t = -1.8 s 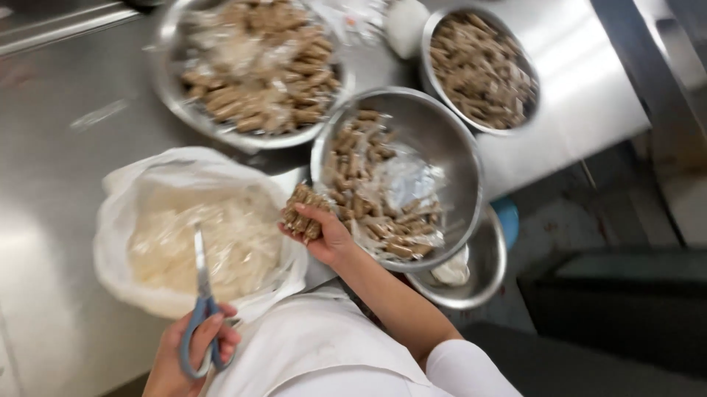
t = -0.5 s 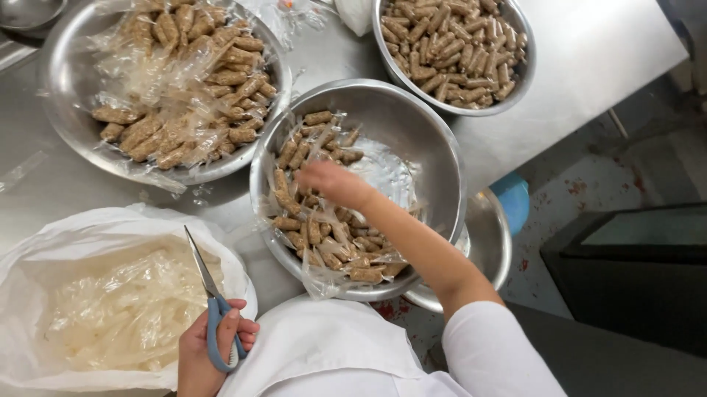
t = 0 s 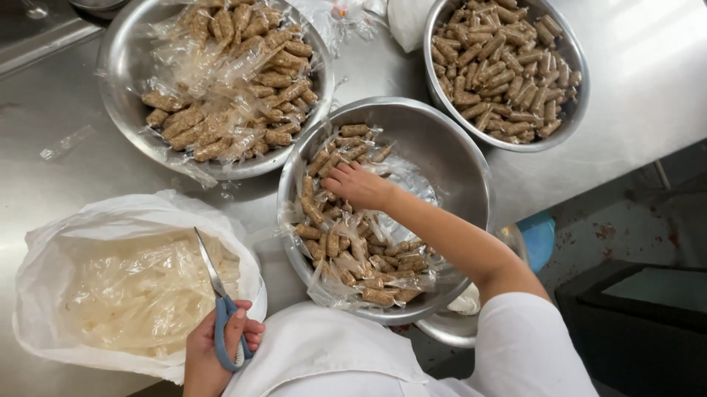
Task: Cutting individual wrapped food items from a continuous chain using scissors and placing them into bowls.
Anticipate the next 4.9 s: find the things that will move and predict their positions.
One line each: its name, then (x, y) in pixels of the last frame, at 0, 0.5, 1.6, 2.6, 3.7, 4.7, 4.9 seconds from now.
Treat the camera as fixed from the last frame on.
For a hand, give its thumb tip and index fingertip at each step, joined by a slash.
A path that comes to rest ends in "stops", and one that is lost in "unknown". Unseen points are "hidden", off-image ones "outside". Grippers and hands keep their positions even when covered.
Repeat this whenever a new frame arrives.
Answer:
blue-handled scissors: (223, 300) (226, 296) (235, 288) (215, 347) outside outside outside
bunch of wrapped brown food rolls: hidden hidden (419, 148) (285, 225) (176, 316) (192, 306) (152, 269)
left hand: (241, 310)/(250, 309) (245, 308)/(251, 306) (252, 302)/(259, 300) (218, 379)/(212, 383) outside outside outside
right hand: (349, 190)/(322, 183) (342, 188)/(326, 172) (406, 159)/(405, 135) (271, 251)/(276, 223) (177, 341)/(169, 312) (203, 318)/(192, 299) (140, 283)/(141, 265)

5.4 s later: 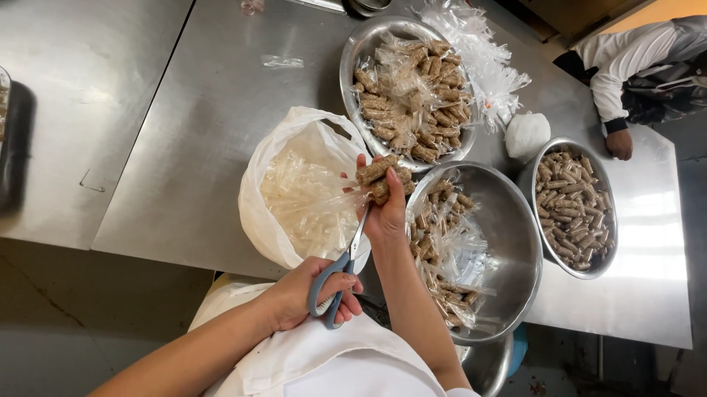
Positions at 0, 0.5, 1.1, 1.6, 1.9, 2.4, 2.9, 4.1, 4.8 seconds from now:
blue-handled scissors: (348, 259) (338, 258) (341, 256) (338, 253) (339, 257) (333, 255) (328, 250) (327, 241) (384, 237)
bunch of wrapped brown food rolls: (383, 179) (386, 183) (384, 187) (384, 190) (383, 193) (387, 194) (386, 196) hidden hidden
left hand: (355, 279)/(357, 294) (349, 280)/(348, 295) (351, 279)/(351, 290) (348, 278)/(348, 287) (347, 283)/(347, 290) (340, 281)/(340, 284) (336, 272)/(337, 281) (333, 259)/(332, 268) (392, 249)/(386, 258)
right hand: (388, 171)/(382, 161) (390, 175)/(384, 165) (390, 178)/(381, 166) (388, 182)/(381, 169) (385, 184)/(380, 173) (389, 184)/(383, 173) (390, 186)/(384, 179) (411, 220)/(414, 215) (445, 202)/(445, 197)

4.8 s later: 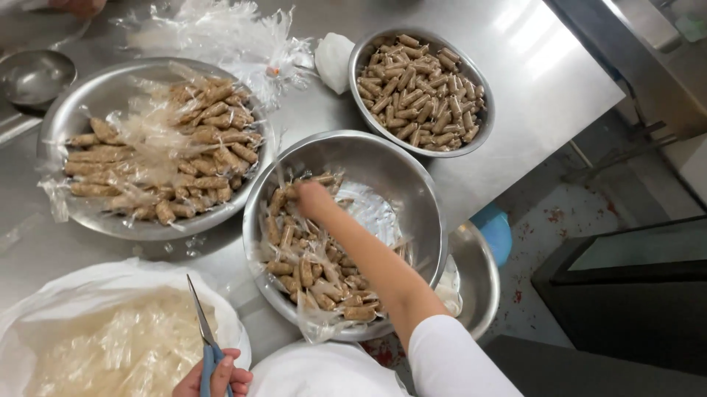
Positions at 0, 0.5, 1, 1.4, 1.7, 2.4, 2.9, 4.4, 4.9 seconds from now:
blue-handled scissors: (211, 348) (216, 341) (221, 333) (224, 328) (220, 328) (221, 334) (194, 373) outside outside
bunch of wrapped brown food rolls: hidden hidden (339, 185) (309, 185) (307, 179) (375, 190) (320, 232) (173, 342) (170, 341)
right hand: (306, 201)/(303, 195) (312, 206)/(309, 189) (338, 199)/(334, 183) (321, 193)/(316, 184) (315, 193)/(313, 177) (365, 196)/(368, 184) (310, 245)/(304, 225) (184, 364)/(163, 339) (186, 357)/(163, 332)

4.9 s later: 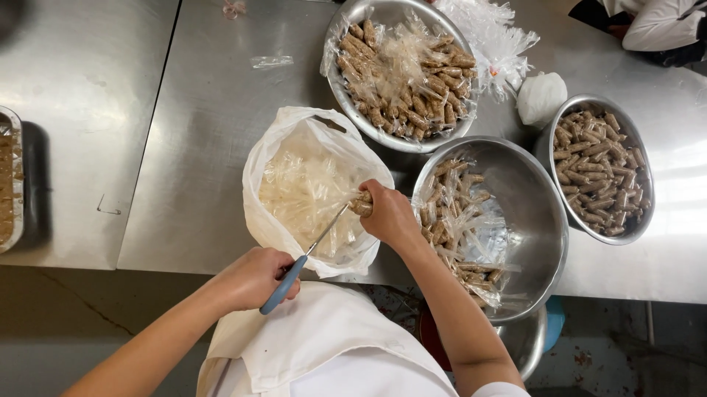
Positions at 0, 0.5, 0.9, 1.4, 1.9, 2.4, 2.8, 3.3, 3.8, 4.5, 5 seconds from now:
blue-handled scissors: (304, 257) (304, 257) (311, 260) (308, 254) (359, 267) (354, 257) (350, 254) (345, 252) (341, 258) (340, 255) (334, 248)
bunch of wrapped brown food rolls: (361, 203) (359, 206) (355, 203) (349, 212) (406, 169) (400, 177) (397, 182) (401, 183) (399, 190) (390, 196) (382, 194)
left hand: (294, 293)/(293, 289) (294, 294)/(293, 292) (306, 293)/(309, 293) (308, 281)/(307, 285) (359, 294)/(363, 311) (359, 277)/(363, 295) (358, 277)/(360, 292) (356, 271)/(355, 285) (349, 278)/(351, 292) (345, 280)/(349, 291) (341, 271)/(345, 281)
right hand: (365, 221)/(359, 194) (365, 221)/(360, 194) (367, 199)/(365, 185) (359, 205)/(351, 190) (403, 166)/(399, 156) (398, 174)/(395, 159) (391, 178)/(391, 163) (401, 179)/(397, 171) (398, 184)/(399, 182) (387, 191)/(388, 192) (379, 190)/(380, 187)

